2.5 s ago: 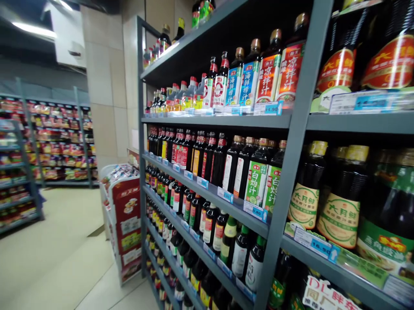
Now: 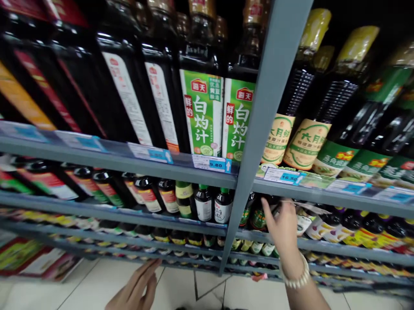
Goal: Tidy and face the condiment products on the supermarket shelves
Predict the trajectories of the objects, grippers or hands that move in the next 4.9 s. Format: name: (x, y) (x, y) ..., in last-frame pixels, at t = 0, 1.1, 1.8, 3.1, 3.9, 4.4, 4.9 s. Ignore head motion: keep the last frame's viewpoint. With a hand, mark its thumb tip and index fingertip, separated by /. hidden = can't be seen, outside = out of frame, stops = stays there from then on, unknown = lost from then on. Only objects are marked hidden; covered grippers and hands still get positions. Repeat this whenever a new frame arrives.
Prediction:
left hand: (153, 276)/(159, 264) (63, 260)/(79, 246) (105, 232)/(121, 226) (108, 205)/(113, 195) (135, 169)/(139, 162) (134, 168)/(135, 168) (135, 168)/(136, 168)
right hand: (264, 206)/(275, 197) (176, 186)/(195, 176) (185, 183)/(192, 182) (161, 175)/(171, 180) (141, 170)/(155, 170) (151, 172)/(157, 175) (152, 174)/(157, 180)

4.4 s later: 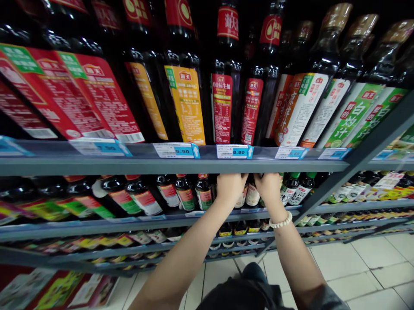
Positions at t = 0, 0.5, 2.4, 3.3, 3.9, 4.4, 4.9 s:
left hand: (245, 170)/(236, 170) (244, 170)/(238, 170) (221, 166)/(224, 157) unknown

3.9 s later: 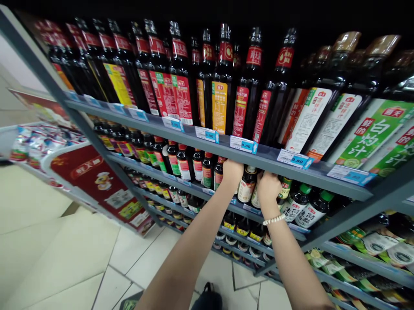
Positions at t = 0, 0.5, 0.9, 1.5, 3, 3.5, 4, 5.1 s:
dark sauce bottle with cream and red label: hidden hidden (235, 185) (235, 184) (235, 183) (232, 180) (226, 177) hidden
right hand: (264, 173)/(266, 177) (265, 173)/(265, 175) (262, 173)/(267, 172) (276, 250)/(282, 240) (275, 230)/(279, 228) (281, 248)/(278, 233) unknown

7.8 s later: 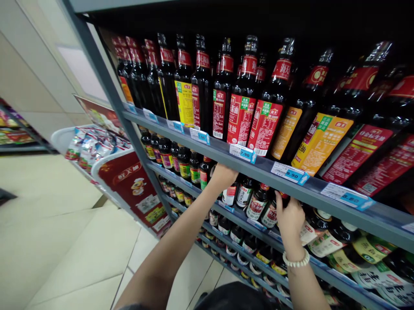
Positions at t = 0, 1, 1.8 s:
left hand: (237, 171)/(237, 172) (207, 198)/(209, 189) (158, 190)/(165, 185)
right hand: (278, 193)/(286, 199) (277, 204)/(288, 197) unknown

